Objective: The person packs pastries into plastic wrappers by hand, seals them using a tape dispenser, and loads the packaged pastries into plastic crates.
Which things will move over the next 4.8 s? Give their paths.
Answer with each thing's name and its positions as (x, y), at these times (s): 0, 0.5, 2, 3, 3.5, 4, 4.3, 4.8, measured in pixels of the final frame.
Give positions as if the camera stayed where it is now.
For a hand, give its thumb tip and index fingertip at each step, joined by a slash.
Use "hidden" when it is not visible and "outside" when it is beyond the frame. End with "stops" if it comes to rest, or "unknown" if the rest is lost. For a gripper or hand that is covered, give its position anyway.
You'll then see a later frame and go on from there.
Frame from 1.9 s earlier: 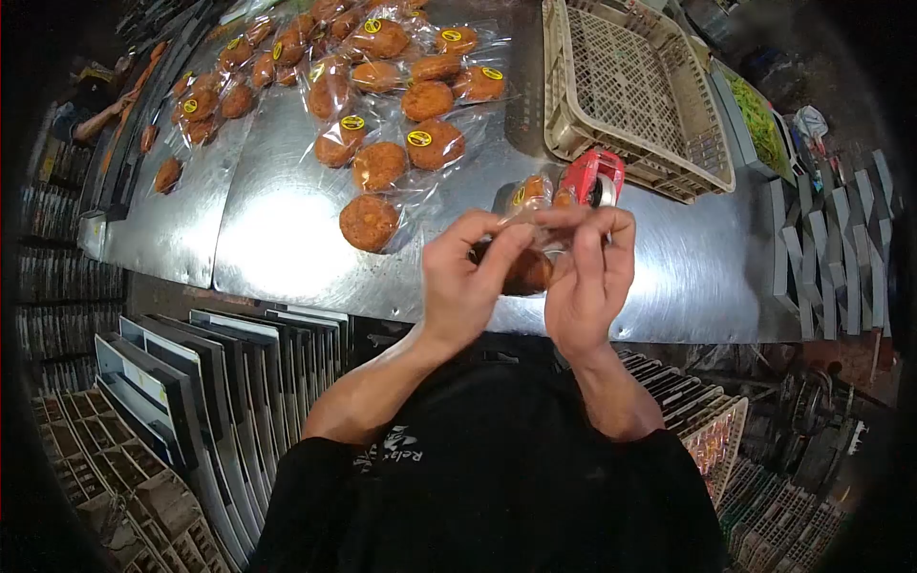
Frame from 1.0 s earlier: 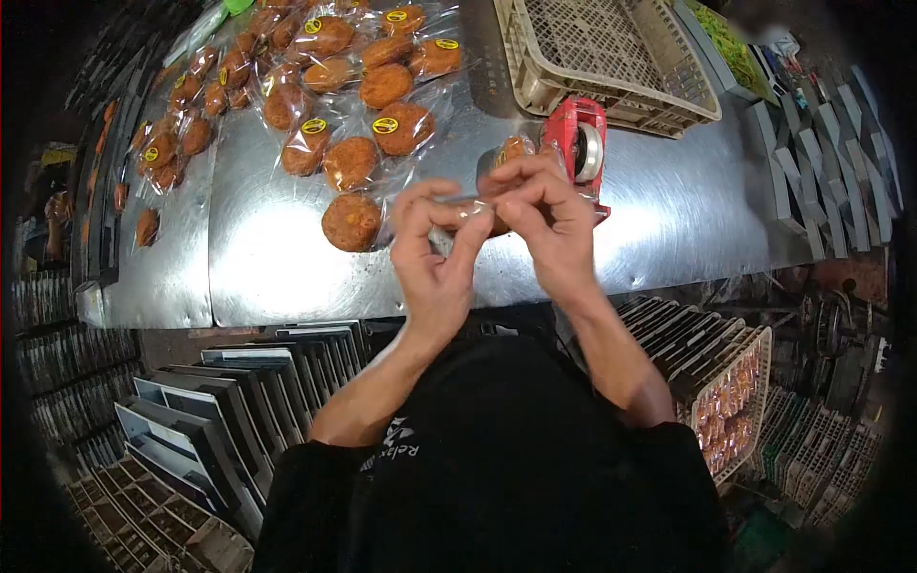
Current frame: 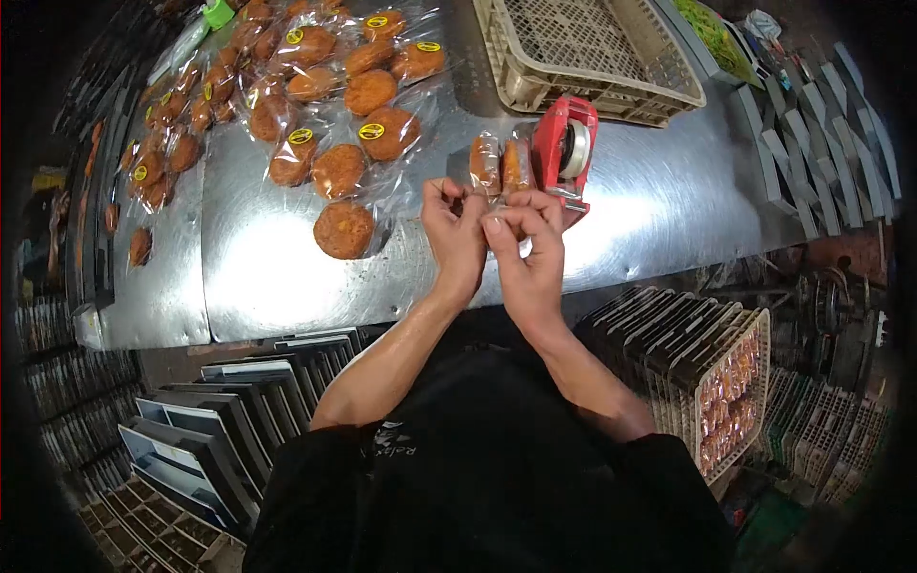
wrapped round pastry: (494, 229) (448, 284) (494, 247) (475, 158) (404, 158) (510, 158) (477, 155) (485, 156)
wrapped round pastry: (484, 163) (484, 163) (484, 163) (520, 160) (423, 155) (533, 155) (516, 164) (516, 164)
wrapped round pastry: (517, 165) (517, 165) (517, 165) (517, 165) (517, 165) (564, 153) (547, 171) (547, 171)
left hand: (478, 193)/(458, 195) (420, 231)/(399, 228) (473, 209)/(446, 211) (498, 162)/(468, 139) (419, 206)/(410, 125) (523, 197)/(506, 112) (506, 194)/(484, 100) (525, 150)/(527, 156)
right hand: (495, 224)/(501, 219) (426, 278)/(449, 257) (500, 235)/(528, 209) (519, 197)/(532, 101) (421, 185)/(435, 93) (554, 182)/(568, 101) (558, 213)/(611, 174) (675, 166)/(570, 184)

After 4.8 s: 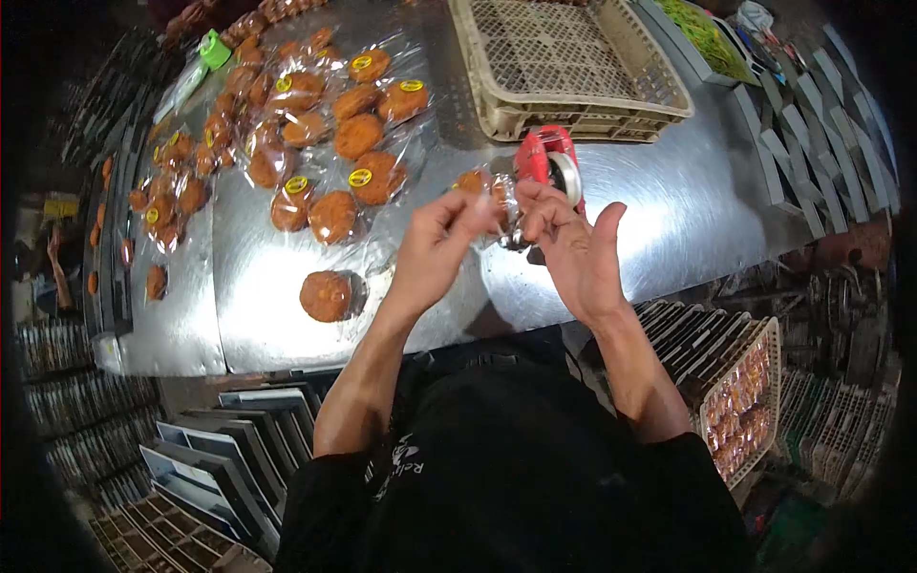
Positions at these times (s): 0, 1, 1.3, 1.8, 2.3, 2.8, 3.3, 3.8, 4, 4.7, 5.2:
wrapped round pastry: (327, 295) (327, 295) (327, 295) (318, 303) (526, 232) (493, 279) (434, 335) (440, 330) (481, 312) (532, 291) (499, 273)
left hand: (483, 204)/(491, 206) (330, 306)/(322, 297) (361, 298)/(354, 298) (342, 401)/(317, 388) (400, 219)/(446, 211) (494, 275)/(485, 249) (368, 266)/(383, 276) (363, 253)/(383, 270) (424, 240)/(426, 239) (514, 237)/(474, 194) (490, 243)/(476, 221)
right hand: (635, 205)/(530, 233) (376, 297)/(325, 297) (372, 296)/(368, 290) (328, 269)/(336, 254) (485, 270)/(550, 211) (525, 275)/(536, 266) (498, 292)/(496, 286) (507, 245)/(490, 241) (559, 226)/(540, 223) (541, 245)/(534, 222) (506, 244)/(514, 233)

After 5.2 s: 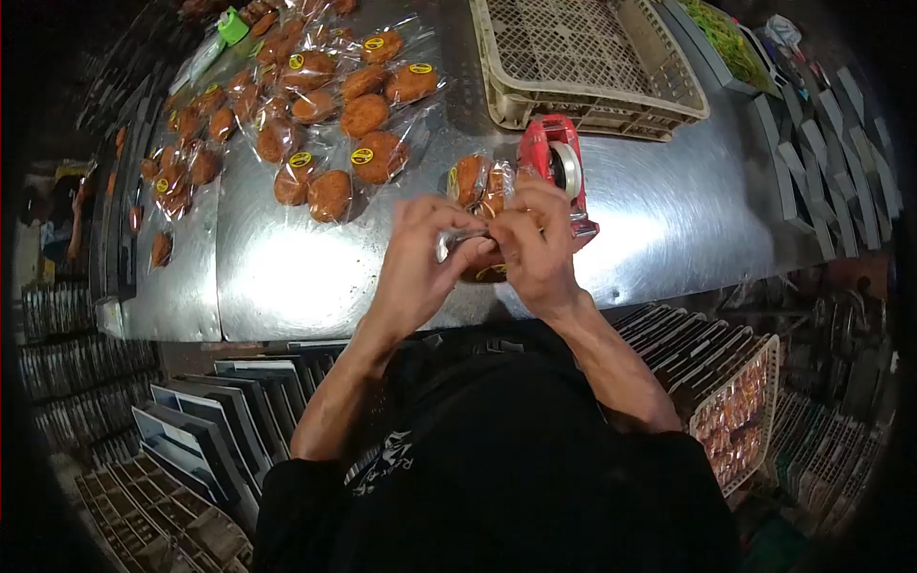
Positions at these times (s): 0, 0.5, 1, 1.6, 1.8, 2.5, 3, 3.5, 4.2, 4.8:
wrapped round pastry: (484, 258) (471, 258) (489, 250) (485, 258) (470, 260) (387, 189) (436, 179) stops
wrapped round pastry: (377, 156) (377, 156) (377, 156) (377, 156) (377, 156) (377, 156) (384, 149) (434, 278) (420, 283) (462, 242)
left hand: (474, 226)/(462, 204) (462, 212)/(444, 204) (468, 210)/(452, 205) (468, 215)/(454, 210) (457, 209)/(446, 204) (384, 177)/(384, 161) (397, 162)/(350, 132) (358, 234)/(373, 226) (373, 253)/(381, 251) (437, 237)/(423, 226)
right hand: (490, 229)/(498, 217) (586, 211)/(593, 215) (551, 253)/(544, 265) (524, 278)/(528, 282) (466, 258)/(469, 253) (422, 194)/(440, 166) (422, 193)/(453, 154) (462, 236)/(467, 220) (400, 272)/(409, 233) (454, 224)/(459, 220)

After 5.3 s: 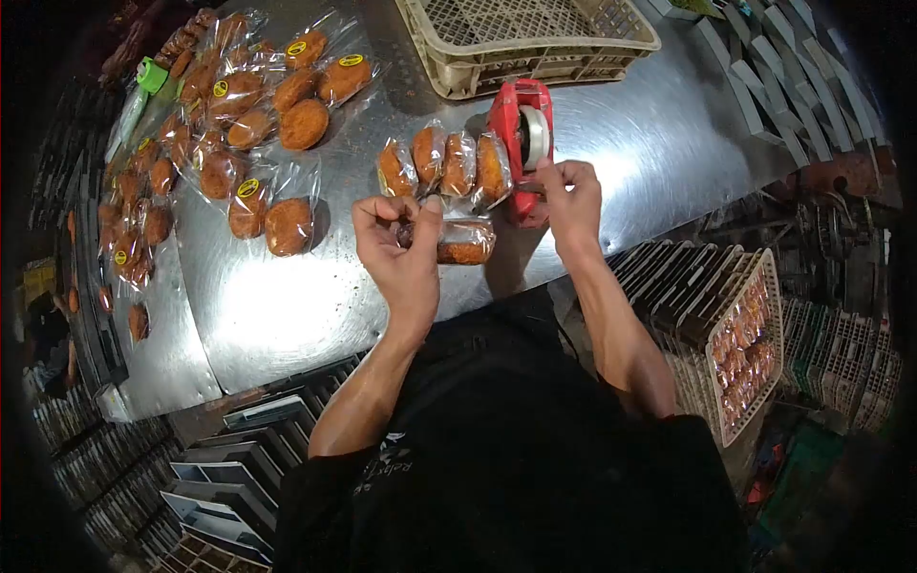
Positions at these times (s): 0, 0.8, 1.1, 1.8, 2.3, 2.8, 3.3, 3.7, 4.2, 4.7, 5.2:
wrapped round pastry: (456, 241) (352, 231) (364, 179) stops
wrapped round pastry: (289, 225) (289, 225) (289, 225) (296, 239) (411, 270) (418, 316) (357, 290) (367, 240) (446, 238) (445, 242) (538, 292)
left hand: (433, 203)/(397, 214) (314, 231)/(308, 208) (357, 169)/(347, 164) (281, 243)/(273, 230) (316, 296)/(353, 270) (369, 280)/(340, 241) (330, 284)/(319, 269) (377, 243)/(356, 240) (413, 203)/(393, 215) (418, 211)/(402, 218) (537, 259)/(518, 261)
right hand: (541, 176)/(546, 189) (370, 222)/(379, 196) (328, 121)/(352, 109) (316, 242)/(328, 193) (475, 263)/(476, 251) (511, 245)/(489, 233) (358, 274)/(325, 255) (377, 223)/(383, 218) (542, 174)/(546, 186) (487, 241)/(494, 246) (548, 241)/(544, 244)

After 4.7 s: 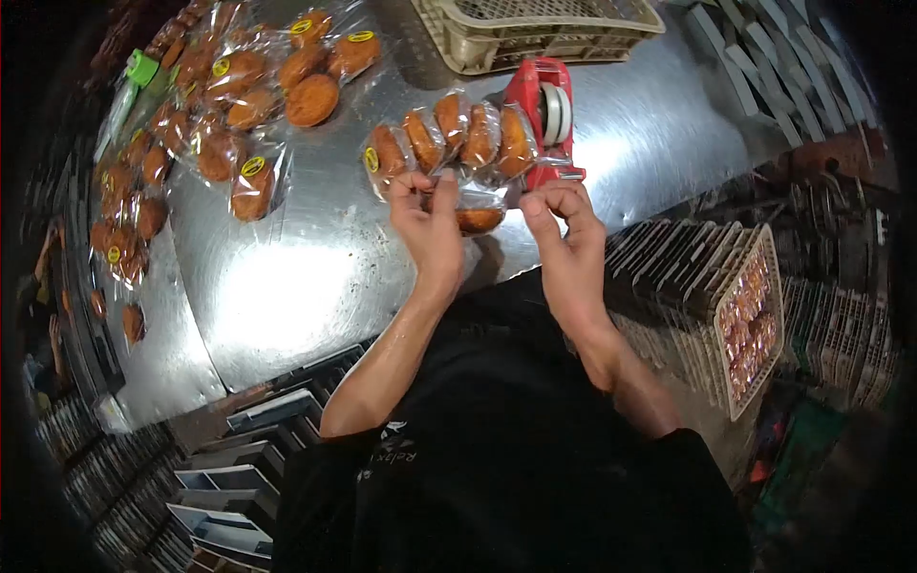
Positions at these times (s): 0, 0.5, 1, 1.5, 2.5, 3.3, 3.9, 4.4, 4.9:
wrapped round pastry: (473, 211) (570, 258) (529, 256) (363, 162) stops
wrapped round pastry: (252, 188) (252, 188) (252, 188) (252, 188) (487, 212) (461, 239) (473, 241) (510, 208) (482, 218)
left hand: (450, 176)/(432, 184) (572, 223)/(555, 225) (513, 208)/(494, 210) (349, 151)/(351, 151) (446, 179)/(452, 164) (436, 209)/(415, 192) (460, 183)/(429, 149) (506, 159)/(472, 148) (464, 181)/(436, 174)
right hand: (529, 201)/(532, 208) (580, 206)/(574, 210) (529, 226)/(518, 230) (384, 150)/(380, 129) (532, 154)/(535, 148) (527, 175)/(517, 166) (479, 194)/(477, 175) (581, 156)/(582, 153) (535, 202)/(533, 214)

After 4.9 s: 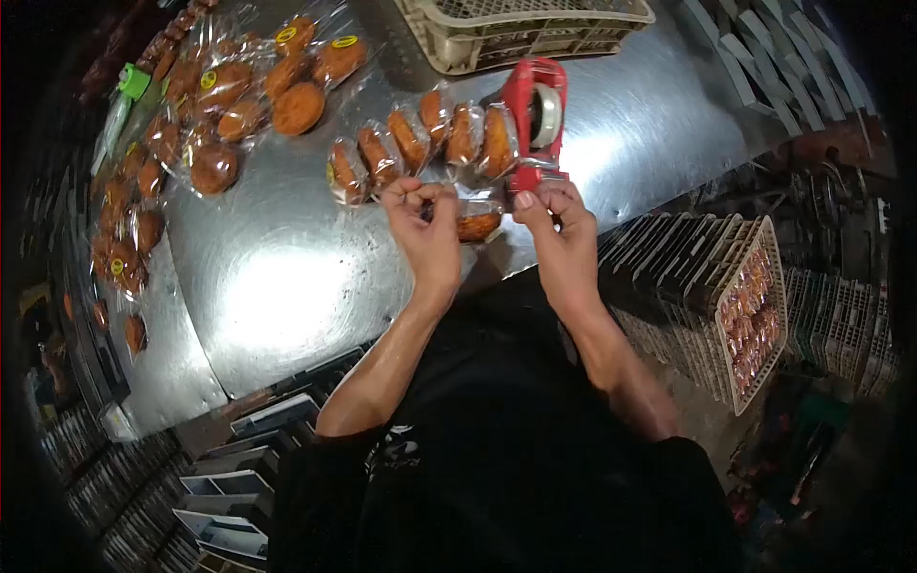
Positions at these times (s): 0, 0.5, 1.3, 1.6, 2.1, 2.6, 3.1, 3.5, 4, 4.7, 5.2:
wrapped round pastry: (470, 221) (348, 237) (320, 193) stops
wrapped round pastry: (287, 74) (287, 74) (312, 75) (378, 192) (474, 277) (402, 260) (413, 234) (477, 217) (435, 225) (291, 213) (234, 237)
wrapped round pastry: (213, 168) (213, 168) (213, 168) (213, 168) (213, 168) (213, 168) (213, 168) (213, 168) (213, 168) (213, 168) (386, 141)
left hand: (446, 185)/(418, 180) (294, 230)/(283, 210) (273, 70)/(275, 72) (285, 167)/(320, 144) (378, 220)/(416, 217) (353, 239)/(362, 231) (418, 226)/(403, 212) (455, 178)/(420, 187) (408, 189)/(383, 199) (260, 177)/(263, 195) (234, 181)/(255, 171)
right hand: (520, 204)/(519, 216) (363, 226)/(366, 201) (359, 152)/(348, 76) (378, 180)/(393, 141) (569, 201)/(550, 196) (391, 255)/(379, 198) (421, 198)/(424, 194) (555, 164)/(572, 159) (469, 217)/(477, 222) (302, 172)/(303, 156) (300, 200)/(308, 117)

